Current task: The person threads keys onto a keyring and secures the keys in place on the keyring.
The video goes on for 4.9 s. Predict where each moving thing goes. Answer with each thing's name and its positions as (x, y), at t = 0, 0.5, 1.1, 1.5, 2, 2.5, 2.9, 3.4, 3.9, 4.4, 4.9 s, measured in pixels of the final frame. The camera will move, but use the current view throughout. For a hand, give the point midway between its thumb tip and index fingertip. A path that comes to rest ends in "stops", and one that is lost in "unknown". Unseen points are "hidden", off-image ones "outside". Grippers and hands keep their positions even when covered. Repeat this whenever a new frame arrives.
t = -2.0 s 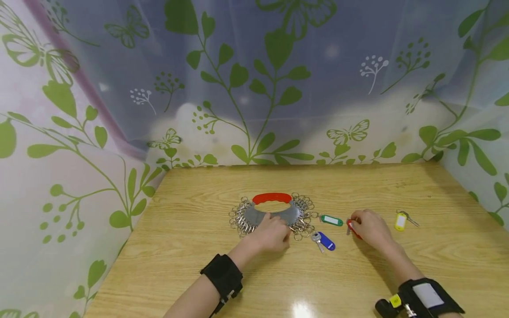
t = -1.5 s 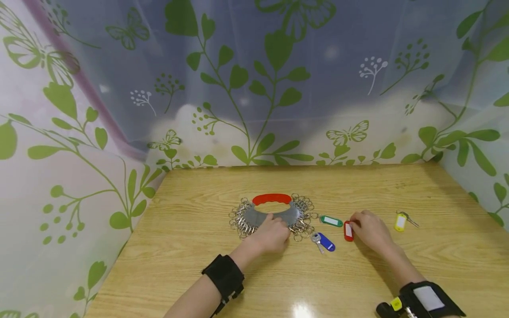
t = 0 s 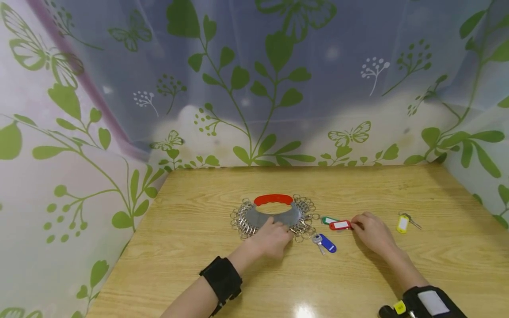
key with red tag: (341, 225) (340, 226) (341, 225) (342, 225) (335, 216) (330, 218) (329, 220) (328, 220) (325, 220) (328, 236) (314, 244)
left hand: (284, 241) (285, 241) (276, 230) (275, 231) (276, 224) (269, 226) (272, 222) (267, 225) (276, 220) (282, 228) (287, 227)
right hand: (347, 222) (347, 222) (347, 221) (346, 215) (336, 204) (328, 207) (326, 208) (326, 209) (322, 205) (313, 221) (304, 229)

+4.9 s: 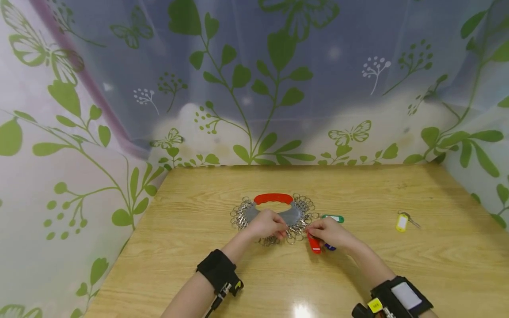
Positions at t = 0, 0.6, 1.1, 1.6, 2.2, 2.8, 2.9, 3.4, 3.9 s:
key with red tag: (314, 243) (312, 237) (306, 226) (299, 227) stops
right hand: (304, 228) (304, 221) (299, 209) (290, 212) stops

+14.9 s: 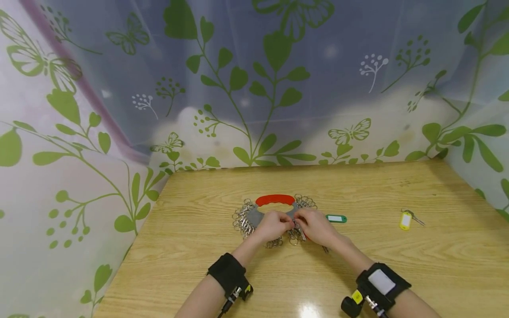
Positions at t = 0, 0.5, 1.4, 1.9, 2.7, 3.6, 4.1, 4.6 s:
key with red tag: (301, 230) (301, 230) (301, 228) (300, 229) (301, 228) (303, 246) (302, 253) (300, 258)
left hand: (293, 222) (293, 222) (291, 224) (290, 222) (291, 223) (287, 228) (284, 235) (285, 238)
right hand: (292, 217) (293, 218) (293, 216) (292, 216) (293, 215) (294, 229) (293, 237) (292, 243)

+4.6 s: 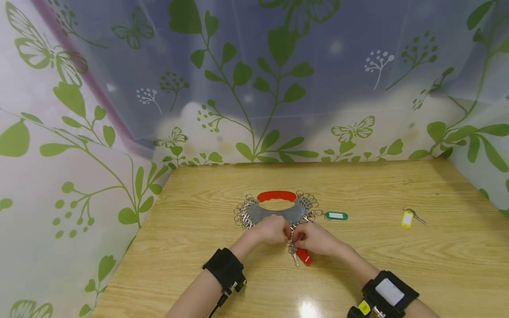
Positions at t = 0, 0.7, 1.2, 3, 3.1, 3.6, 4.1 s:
left hand: (286, 235) (287, 235) (289, 232) (255, 228) (253, 228) (247, 229) (248, 230)
right hand: (293, 240) (293, 244) (293, 241) (407, 217) (407, 217) (408, 213) (401, 206)

